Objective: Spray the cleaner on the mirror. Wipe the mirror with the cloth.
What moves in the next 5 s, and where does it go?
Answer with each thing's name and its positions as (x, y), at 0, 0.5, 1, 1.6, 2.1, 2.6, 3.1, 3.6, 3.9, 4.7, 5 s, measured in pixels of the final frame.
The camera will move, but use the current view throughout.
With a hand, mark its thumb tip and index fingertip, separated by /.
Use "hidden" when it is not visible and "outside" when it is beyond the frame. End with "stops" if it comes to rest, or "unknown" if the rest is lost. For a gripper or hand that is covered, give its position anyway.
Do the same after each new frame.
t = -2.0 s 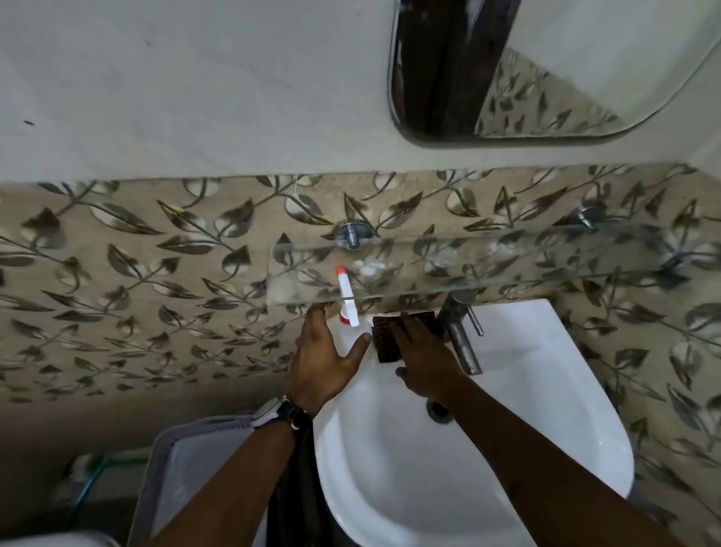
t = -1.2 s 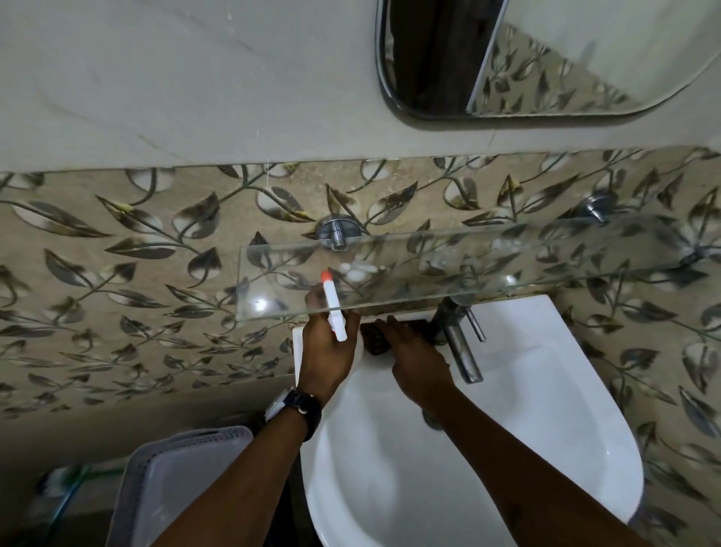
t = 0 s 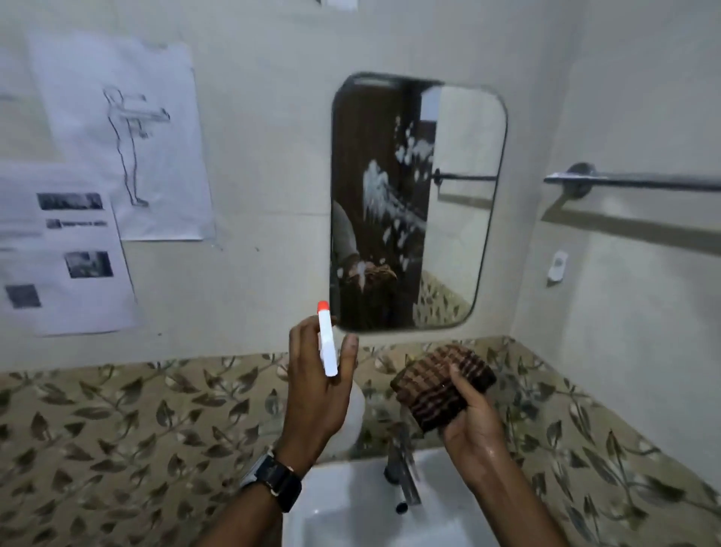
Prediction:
white spray bottle with red nozzle: (338, 395) (344, 280) (341, 270) (403, 274) (387, 339) (330, 391) (307, 328) (304, 268) (307, 256) (298, 250) (299, 250)
brown checked cloth: (442, 385) (489, 247) (493, 247) (532, 272) (522, 288) (484, 304) (481, 235) (484, 131) (472, 137) (354, 115) (482, 133)
left hand: (352, 337)/(339, 323) (359, 203)/(362, 193) (351, 201)/(358, 204) (432, 215)/(435, 211) (403, 279)/(402, 284) (343, 335)/(351, 337) (316, 261)/(321, 245) (314, 204)/(319, 190) (315, 192)/(319, 178) stops
right hand: (448, 371)/(441, 366) (485, 229)/(498, 216) (494, 228)/(505, 216) (536, 253)/(547, 243) (524, 270)/(534, 260) (485, 287)/(492, 278) (475, 232)/(488, 217) (476, 127)/(489, 117) (459, 135)/(486, 115) (334, 121)/(356, 81) (466, 127)/(498, 106)

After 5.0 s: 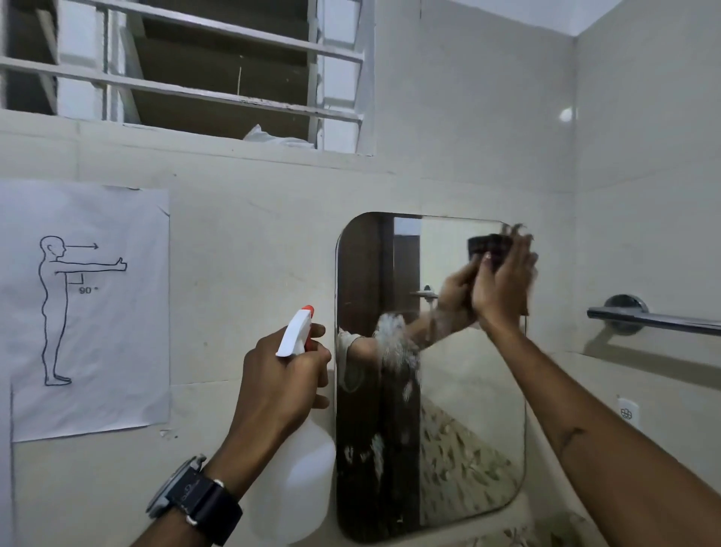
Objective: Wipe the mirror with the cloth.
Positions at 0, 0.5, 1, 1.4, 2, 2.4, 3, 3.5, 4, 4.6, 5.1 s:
white spray bottle with red nozzle: (296, 449) (301, 462) (310, 483) (292, 490) (328, 495) (296, 514) outside outside outside outside outside
brown checked cloth: (502, 262) (400, 260) (360, 361) (437, 338) (425, 363) (377, 390) (455, 412) (402, 453) (469, 468) (402, 510) (511, 469)
left hand: (312, 357)/(324, 331) (330, 370)/(334, 342) (326, 387)/(331, 337) (317, 395)/(330, 368) (349, 405)/(366, 369) (318, 424)/(336, 389) (331, 456)/(345, 411) (297, 479)/(318, 444) (319, 496)/(338, 453) (312, 508)/(334, 468) (345, 490)/(357, 459)
right hand: (487, 257)/(518, 235) (374, 261)/(403, 225) (328, 384)/(338, 334) (406, 341)/(438, 304) (395, 362)/(431, 333) (353, 404)/(380, 360) (435, 407)/(471, 381) (381, 469)/(414, 430) (448, 461)/(487, 440) (379, 526)/(417, 485) (498, 461)/(539, 451)

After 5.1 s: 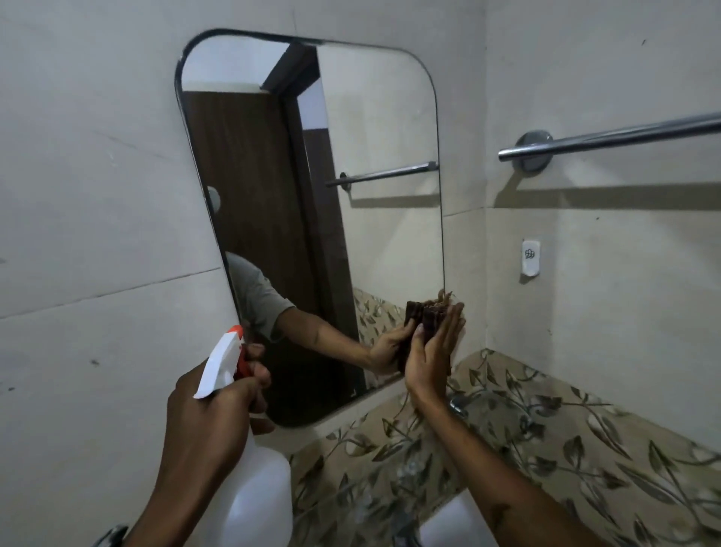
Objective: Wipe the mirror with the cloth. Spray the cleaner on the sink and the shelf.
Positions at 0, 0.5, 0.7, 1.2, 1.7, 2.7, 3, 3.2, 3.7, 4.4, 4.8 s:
white spray bottle with red nozzle: (248, 465) (231, 427) (225, 429) (205, 456) (202, 520) outside outside outside outside outside outside
brown checked cloth: (434, 327) (435, 151) (401, 82) (215, 102) (277, 326) (406, 397) (468, 370) (477, 364) (425, 493) (429, 525) (467, 518)
left hand: (260, 386)/(268, 353) (230, 361)/(236, 323) (237, 363)/(233, 322) (213, 358)/(210, 314) (207, 410)/(222, 363) (215, 476)/(236, 431) (226, 487)/(245, 447) (229, 505)/(247, 470) outside outside outside
right hand: (422, 323)/(457, 306) (414, 142)/(449, 115) (374, 65)/(412, 26) (206, 140)/(170, 47) (271, 355)/(248, 299) (408, 419)/(368, 395) (500, 384)/(461, 332) (480, 362)/(479, 317) (425, 478)/(417, 449) (431, 508)/(420, 487) (470, 502)/(460, 476)

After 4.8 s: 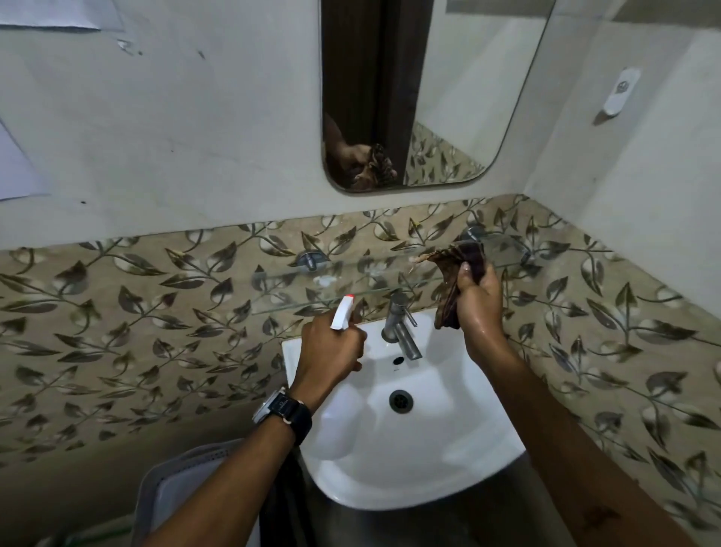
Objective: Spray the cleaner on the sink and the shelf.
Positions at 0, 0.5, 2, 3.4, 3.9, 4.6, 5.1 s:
white spray bottle with red nozzle: (339, 398) (392, 381) (377, 349) (321, 362) (315, 363) (262, 381) (255, 377)
brown checked cloth: (458, 276) (529, 290) (544, 249) (421, 254) (401, 258) (411, 255) (351, 268)
left hand: (353, 332)/(358, 335) (412, 315)/(420, 327) (389, 294)/(396, 295) (327, 308)/(337, 295) (320, 308)/(330, 296) (259, 321)/(270, 311) (258, 315)/(270, 306)
right hand: (466, 265)/(464, 252) (541, 274)/(540, 259) (546, 232)/(550, 230) (420, 258)/(423, 249) (396, 263)/(406, 249) (408, 263)/(421, 252) (350, 272)/(356, 263)

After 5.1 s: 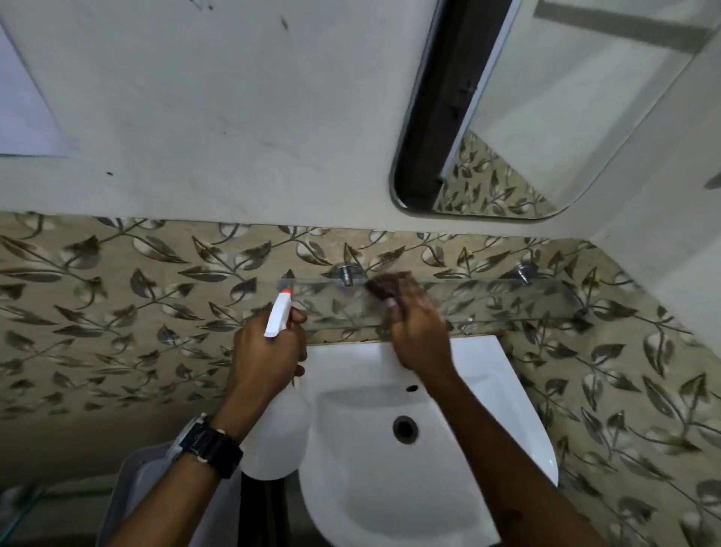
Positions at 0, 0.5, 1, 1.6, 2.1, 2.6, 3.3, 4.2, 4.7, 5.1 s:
white spray bottle with red nozzle: (277, 412) (247, 428) (259, 425) (266, 421) (288, 414) (347, 390) (412, 375) (394, 400) (415, 420) (387, 445)
brown checked cloth: (394, 293) (346, 289) (305, 316) (299, 301) (420, 286) (405, 293) (490, 289) (551, 284) (508, 315) (536, 387)
left hand: (290, 337)/(305, 328) (259, 350)/(272, 342) (266, 345)/(273, 350) (272, 343)/(286, 339) (298, 334)/(310, 326) (363, 321)/(375, 310) (427, 314)/(442, 310) (413, 338)/(424, 332) (434, 353)/(446, 348) (412, 379)/(432, 372)
right hand: (395, 300)/(399, 286) (344, 302)/(359, 283) (289, 339)/(288, 303) (289, 317)/(295, 288) (414, 291)/(425, 273) (402, 305)/(406, 283) (493, 298)/(497, 281) (544, 292)/(562, 293) (518, 333)/(516, 306) (556, 378)/(543, 374)

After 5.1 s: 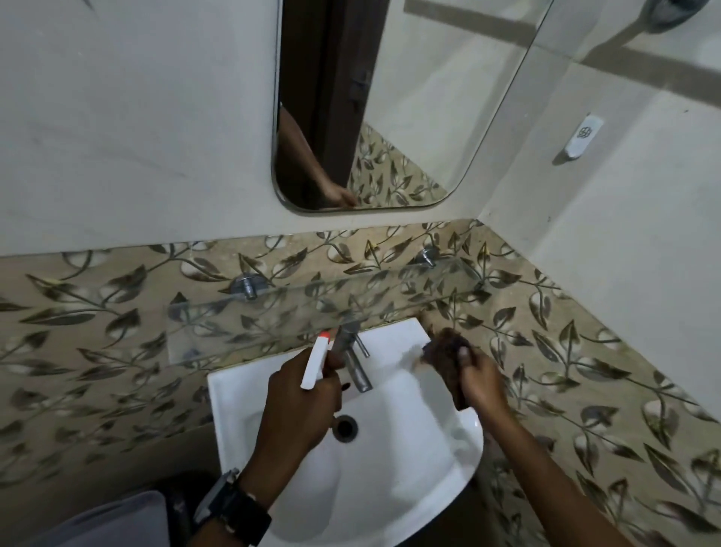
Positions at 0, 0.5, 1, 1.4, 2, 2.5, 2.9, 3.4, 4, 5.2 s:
white spray bottle with red nozzle: (306, 465) (272, 490) (275, 490) (228, 514) outside outside outside outside outside (286, 515)
brown checked cloth: (449, 361) (445, 309) (357, 318) (268, 333) (135, 376) (310, 414) (283, 303) (115, 484) (337, 439) (376, 465)
left hand: (326, 387)/(343, 376) (287, 407)/(304, 393) (289, 400)/(305, 389) (241, 414)/(254, 403) (164, 469)/(160, 480) (201, 458)/(216, 442) (219, 469)/(232, 454) (89, 524)/(105, 508) (225, 458)/(236, 450) (314, 429)/(324, 435)
right hand: (464, 349)/(454, 348) (478, 295)/(445, 280) (403, 302)/(361, 297) (324, 324)/(265, 326) (179, 355)/(151, 392) (285, 412)/(300, 396) (282, 324)/(286, 316) (81, 491)/(90, 513) (328, 439)/(330, 427) (366, 463)/(370, 450)

